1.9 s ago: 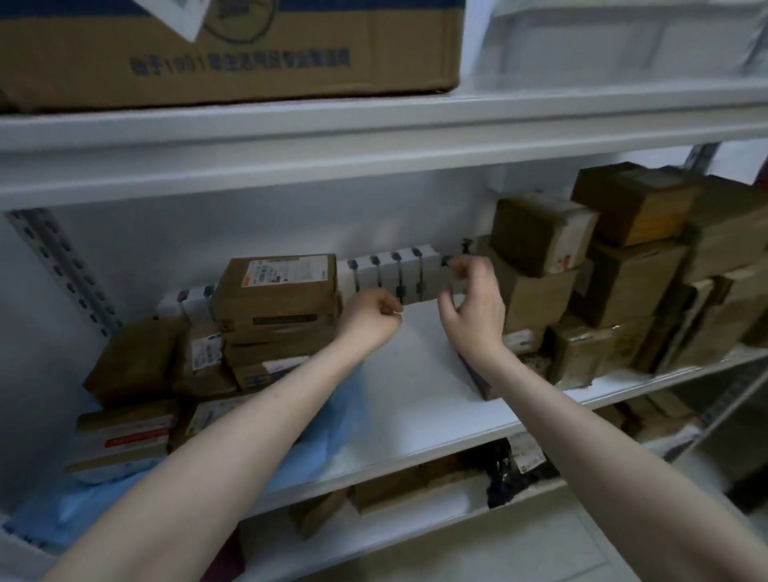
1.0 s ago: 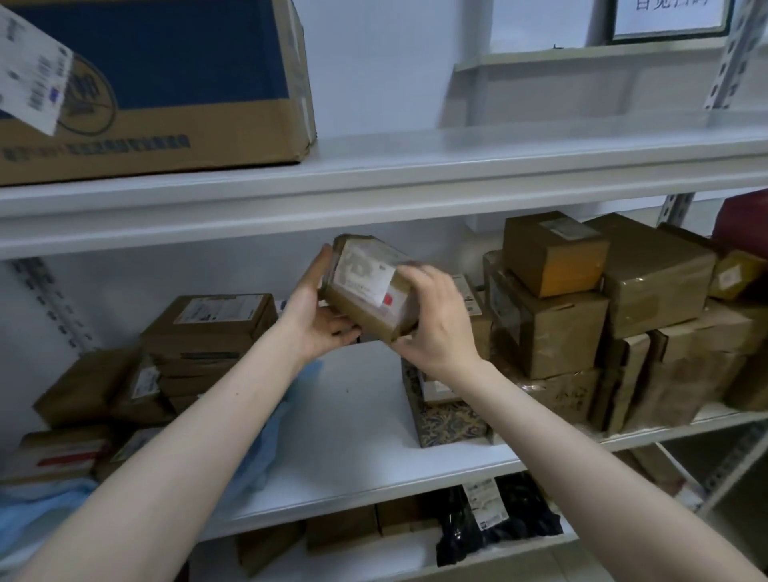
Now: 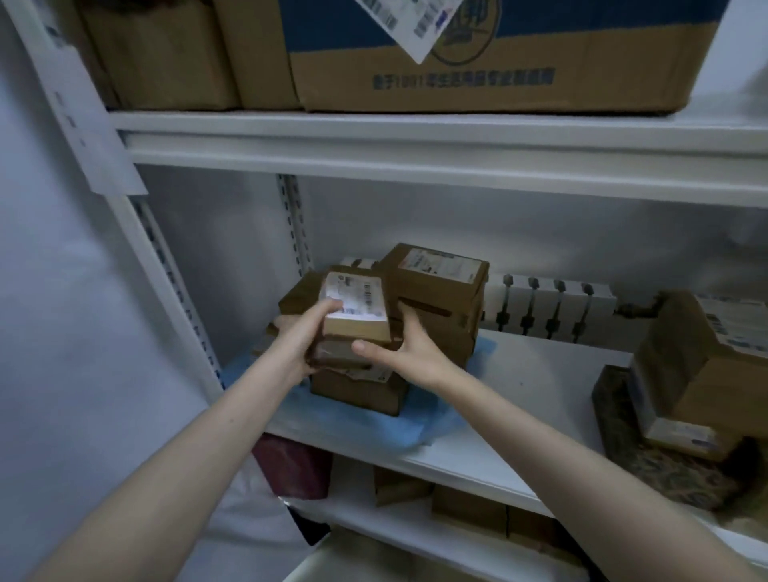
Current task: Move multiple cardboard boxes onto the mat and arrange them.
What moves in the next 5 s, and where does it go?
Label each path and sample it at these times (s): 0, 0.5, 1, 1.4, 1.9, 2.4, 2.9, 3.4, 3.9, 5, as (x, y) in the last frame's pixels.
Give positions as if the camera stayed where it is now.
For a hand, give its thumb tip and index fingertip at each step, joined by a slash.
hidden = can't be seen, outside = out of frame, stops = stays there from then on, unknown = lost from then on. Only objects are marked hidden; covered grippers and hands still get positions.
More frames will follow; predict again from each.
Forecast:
small box with white and red tape: (354, 316) (347, 271) (350, 289) stops
cube-like brown box with white label: (710, 360) (710, 360) (710, 360) (710, 360) (710, 360) (698, 361) (594, 314) (520, 321) (392, 296) (287, 244)
left hand: (349, 300)/(324, 317) (342, 251)/(341, 262) (341, 269)/(342, 283) (320, 253)/(325, 258) (439, 258)/(444, 265) (585, 310)/(591, 321) (574, 264)/(563, 301) (500, 305)/(500, 299) (328, 309)/(337, 305) (277, 253)/(263, 220)
right hand: (348, 341)/(383, 304) (400, 259)/(395, 252) (411, 299)/(403, 268) (415, 284)/(411, 258) (532, 283)/(537, 282) (673, 340)/outside (664, 302)/(649, 310) (596, 324)/(542, 342) (420, 316)/(413, 310) (275, 244)/(292, 239)

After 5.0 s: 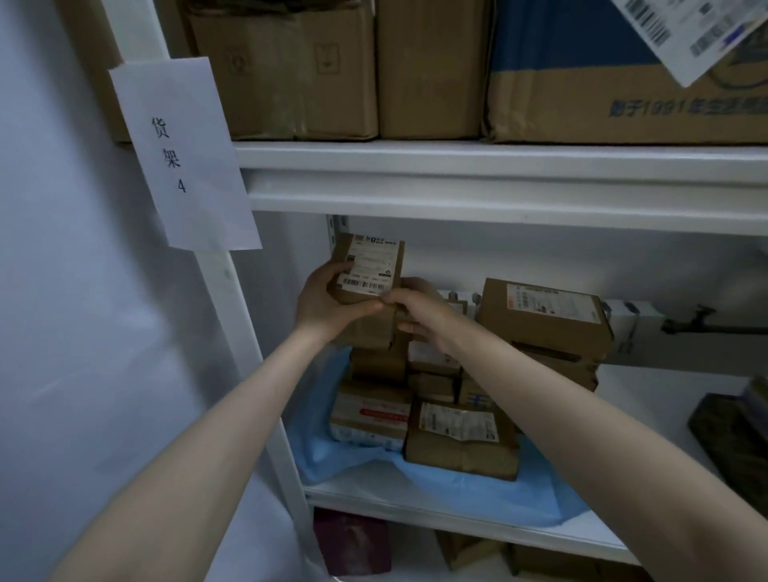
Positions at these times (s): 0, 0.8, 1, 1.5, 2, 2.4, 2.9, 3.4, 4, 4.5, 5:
cube-like brown box with white label: (366, 288) (385, 309) (389, 309) (382, 305) stops
flat box with white and blue tape: (757, 403) (757, 403) (757, 403) (757, 403) outside outside (725, 390) (600, 390) (404, 373) (374, 386) (381, 384)
left hand: (382, 303)/(353, 264) (390, 299)/(386, 284) (403, 295)/(399, 277) (515, 314)/(523, 302) (703, 362)/(710, 341) (751, 407)/(740, 382) outside/(680, 364) (615, 392)/(590, 389) (355, 407)/(343, 390) (359, 401)/(343, 396) (369, 390)/(351, 367)
right hand: (379, 293)/(386, 284) (493, 305)/(490, 283) (521, 348)/(515, 292) (550, 343)/(516, 302) outside outside outside (731, 392)/(680, 431) (442, 419)/(452, 347) (398, 415)/(399, 369) (425, 408)/(413, 370)

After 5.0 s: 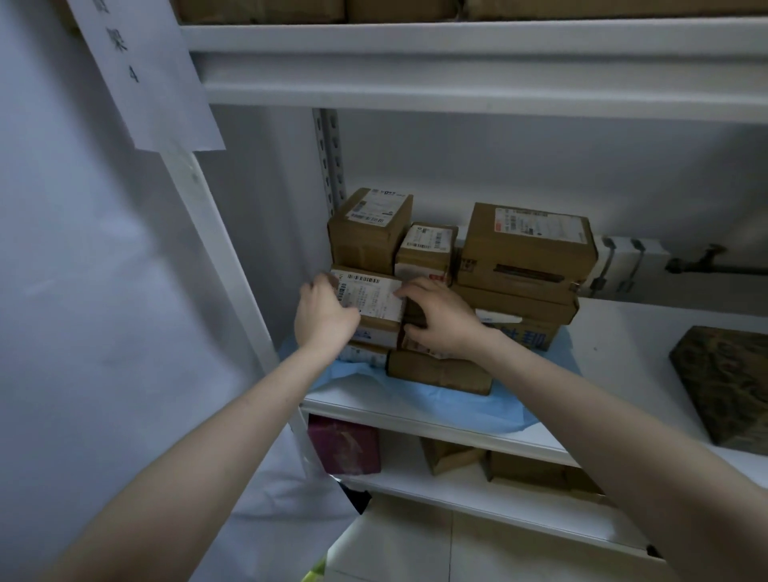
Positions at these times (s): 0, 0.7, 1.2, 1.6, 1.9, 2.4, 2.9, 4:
flat box with white and blue tape: (367, 305) (343, 302) stops
blue patterned box: (725, 384) (725, 384) (753, 390) (734, 388) (706, 384) (688, 350) (693, 370) (524, 331)
left hand: (349, 306)/(334, 285) (492, 296)/(494, 271) (663, 331)/(663, 307) (697, 367)/(685, 348) (683, 370)/(669, 352) (677, 324)/(625, 299) outside/(664, 324) (430, 349)/(398, 359)
right hand: (404, 325)/(396, 290) (534, 293)/(537, 302) (719, 370)/outside (720, 392)/outside (699, 410)/outside outside/(747, 353) outside/(746, 382) (564, 369)/(581, 290)

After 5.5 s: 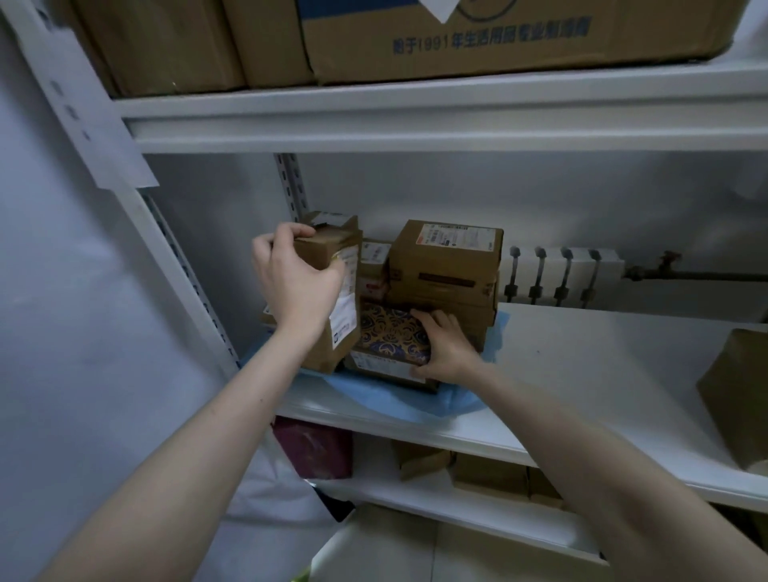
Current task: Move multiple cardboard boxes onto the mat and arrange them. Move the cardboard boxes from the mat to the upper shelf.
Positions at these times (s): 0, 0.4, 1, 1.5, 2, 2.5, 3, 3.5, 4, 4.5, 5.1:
blue patterned box: (391, 344) (410, 355) (400, 337) stops
flat brown box with white and yellow label: (329, 298) (356, 299) (394, 290) (388, 315) (397, 291) stops
blue mat: (390, 396) (390, 396) (390, 396) (390, 396) (373, 380) (380, 384) (381, 365) (381, 356) (375, 348) stops
left hand: (333, 259)/(312, 234) (346, 260)/(317, 242) (326, 290)/(314, 277) (322, 307)/(315, 293) (339, 362)/(337, 359) (339, 365)/(333, 365) (354, 347)/(351, 345) (363, 334)/(358, 334) (416, 318)/(411, 320) (583, 347)/(575, 338) outside
right hand: (408, 371)/(414, 309) (419, 345)/(412, 321) (416, 300)/(428, 285) (414, 305)/(430, 305) (468, 314)/(461, 323) (465, 390)/(471, 393) (466, 374)/(473, 375) (464, 357)/(473, 352) (490, 343)/(495, 348) (661, 371)/(656, 395) outside

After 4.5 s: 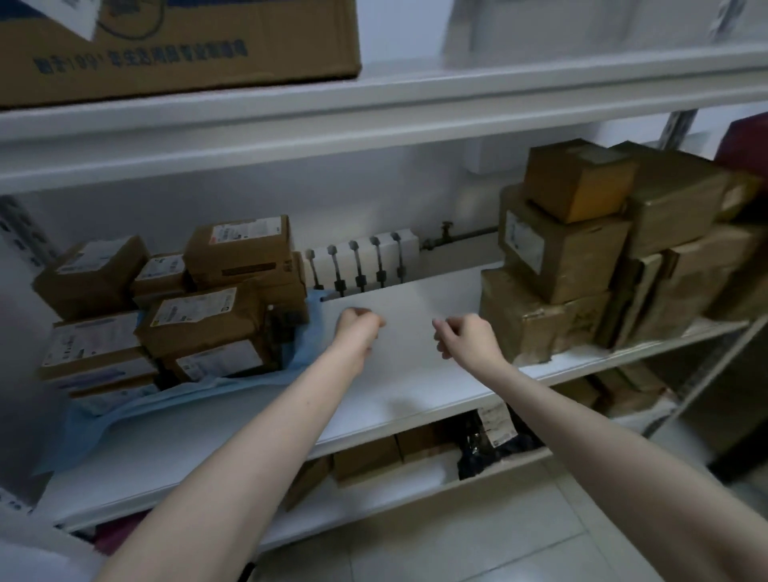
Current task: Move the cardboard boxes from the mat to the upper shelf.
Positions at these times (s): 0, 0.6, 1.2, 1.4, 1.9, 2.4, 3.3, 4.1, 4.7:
small box with orange side: (580, 180) (608, 171) (577, 184) (562, 182) (565, 191) (550, 199) outside (444, 10) (422, 10)
left hand: (378, 321)/(374, 315) (534, 210)/(525, 208) (555, 201)/(519, 192) (545, 207)/(512, 204) (560, 162)/(549, 206) (584, 161)/(541, 198) outside outside outside
right hand: (436, 321)/(439, 340) (601, 177)/(662, 139) (588, 188)/(631, 126) (542, 205)/(564, 162) (556, 193)/(576, 153) (563, 253)/(567, 165) outside (525, 24)/outside (628, 79)/(647, 111)

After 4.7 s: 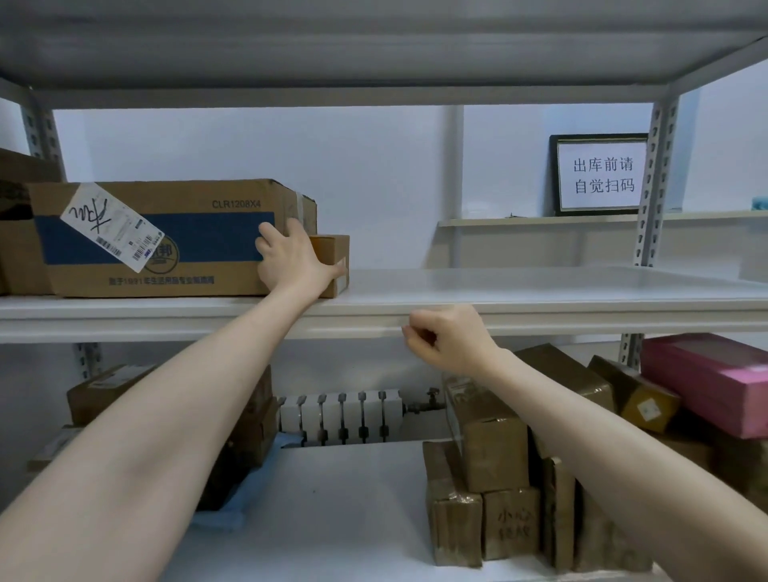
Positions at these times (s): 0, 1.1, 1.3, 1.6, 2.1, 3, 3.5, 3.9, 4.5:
small box with orange side: (328, 265) (308, 264) stops
long taped brown box: (486, 434) (495, 434) (495, 429) (495, 425) (501, 425) (510, 416) (555, 298) (444, 212) (390, 250)
wide taped brown box: (564, 384) (561, 392) (565, 396) (569, 395) (574, 400) (558, 407) stops
left hand: (348, 263)/(295, 238) (478, 386)/(475, 369) (501, 418)/(469, 397) (531, 419)/(474, 400) (498, 383)/(462, 396) (425, 335)/(419, 406) (478, 202)/(447, 263) (441, 135)/(360, 167) (425, 216)/(357, 190)
right hand: (410, 323)/(430, 342) (493, 389)/(518, 368) (534, 397)/(546, 371) (552, 410)/(551, 391) (559, 418)/(559, 386) (596, 360)/(548, 378) (625, 330)/(586, 360) (536, 318)/(532, 321) (435, 275)/(439, 250)

